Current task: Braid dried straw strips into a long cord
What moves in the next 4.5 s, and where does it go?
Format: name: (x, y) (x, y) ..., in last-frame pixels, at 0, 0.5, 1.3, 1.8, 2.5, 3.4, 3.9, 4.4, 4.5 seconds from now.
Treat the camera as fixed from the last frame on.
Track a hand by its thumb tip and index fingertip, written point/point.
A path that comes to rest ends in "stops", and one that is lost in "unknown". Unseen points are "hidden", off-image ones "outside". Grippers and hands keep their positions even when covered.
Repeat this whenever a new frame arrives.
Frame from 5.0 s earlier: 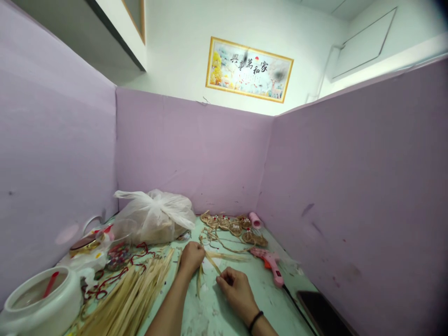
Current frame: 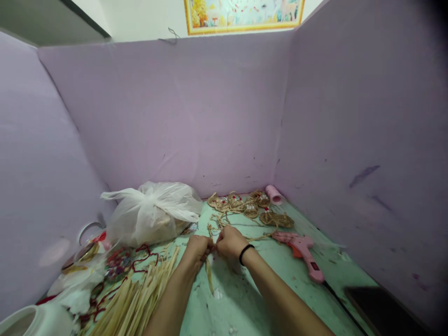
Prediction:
dried straw strip: hidden hidden hidden hidden hidden hidden hidden (215, 238) (244, 251)
right hand: (220, 248)/(218, 250) (212, 260)/(209, 262) (214, 249)/(214, 248) (215, 251)/(215, 249) (218, 249)/(214, 254) (187, 252)/(185, 257) unknown

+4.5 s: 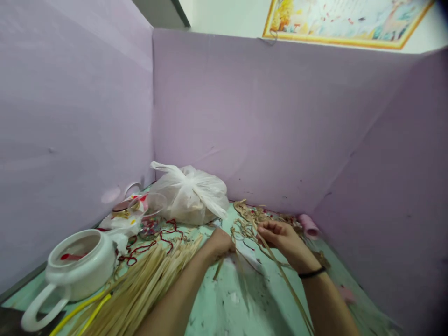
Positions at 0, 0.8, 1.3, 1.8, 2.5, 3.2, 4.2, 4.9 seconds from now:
dried straw strip: (280, 269) (256, 286) (256, 289) (268, 288) (230, 284) (228, 284) hidden hidden
right hand: (253, 228)/(257, 233) (241, 245)/(242, 249) (242, 248)/(246, 250) (240, 252)/(247, 250) (239, 252)/(237, 254) (241, 249)/(241, 243) (239, 252)/(240, 251) (237, 252)/(237, 252)

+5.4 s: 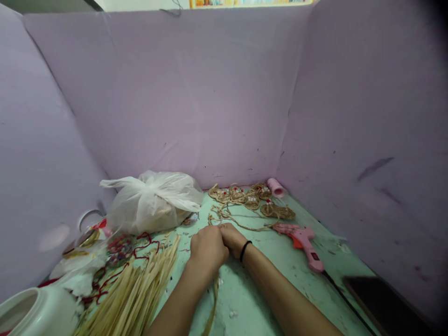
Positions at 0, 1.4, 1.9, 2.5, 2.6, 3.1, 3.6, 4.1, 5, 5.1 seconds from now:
partly braided straw cord: (213, 229) (212, 237) (214, 237) (213, 237) (212, 236) (211, 236) (212, 236) (213, 233) (213, 238) (213, 238)
left hand: (220, 247)/(216, 239) (213, 240)/(212, 243) (212, 240)/(213, 242) (213, 239)/(211, 241) (213, 240)/(211, 241) (214, 240)/(211, 241) (210, 243)/(212, 245) (215, 250)/(215, 256) (212, 245)/(211, 245) (213, 244)/(212, 243)
right hand: (214, 237)/(218, 236) (216, 238)/(215, 240) (221, 240)/(222, 245) (222, 232)/(220, 234) (218, 235)/(217, 237) (214, 242)/(216, 245) (216, 240)/(216, 242) (219, 242)/(218, 239) (217, 246)/(215, 246) (218, 245)/(216, 245)

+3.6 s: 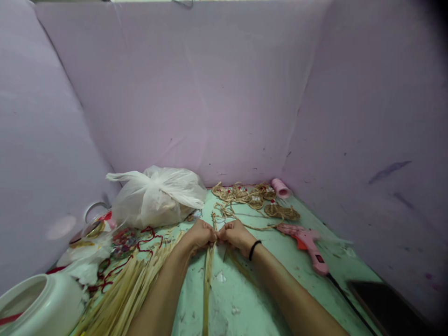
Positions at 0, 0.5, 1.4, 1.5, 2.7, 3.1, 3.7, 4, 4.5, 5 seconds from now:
dried straw strip: hidden hidden hidden hidden hidden hidden (165, 273) (169, 268) (193, 271) (198, 274)
left hand: (214, 240)/(215, 242) (218, 247)/(218, 252) (215, 242)/(215, 242) (216, 241)/(215, 240) (215, 240)/(212, 241) (207, 242)/(207, 246) (174, 249)/(175, 243) (184, 236)/(185, 236) (209, 242)/(211, 245) (213, 242)/(212, 244)

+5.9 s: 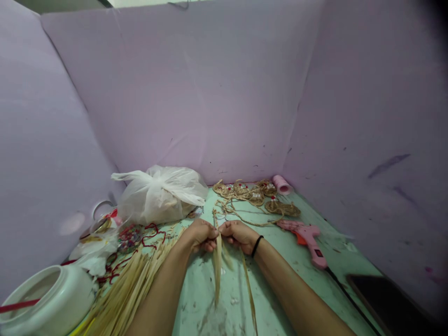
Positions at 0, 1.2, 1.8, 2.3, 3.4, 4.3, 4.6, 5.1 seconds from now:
left hand: (221, 234)/(219, 235) (218, 234)/(216, 236) (214, 237)/(214, 238) (214, 238)/(214, 238) (217, 243)/(216, 245) (217, 244)/(214, 243) stops
right hand: (221, 234)/(222, 234) (224, 236)/(226, 241) (221, 238)/(221, 241) (217, 239)/(217, 240) (220, 243)/(220, 240) (224, 242)/(222, 244) (218, 247)/(218, 252) (220, 233)/(220, 237)

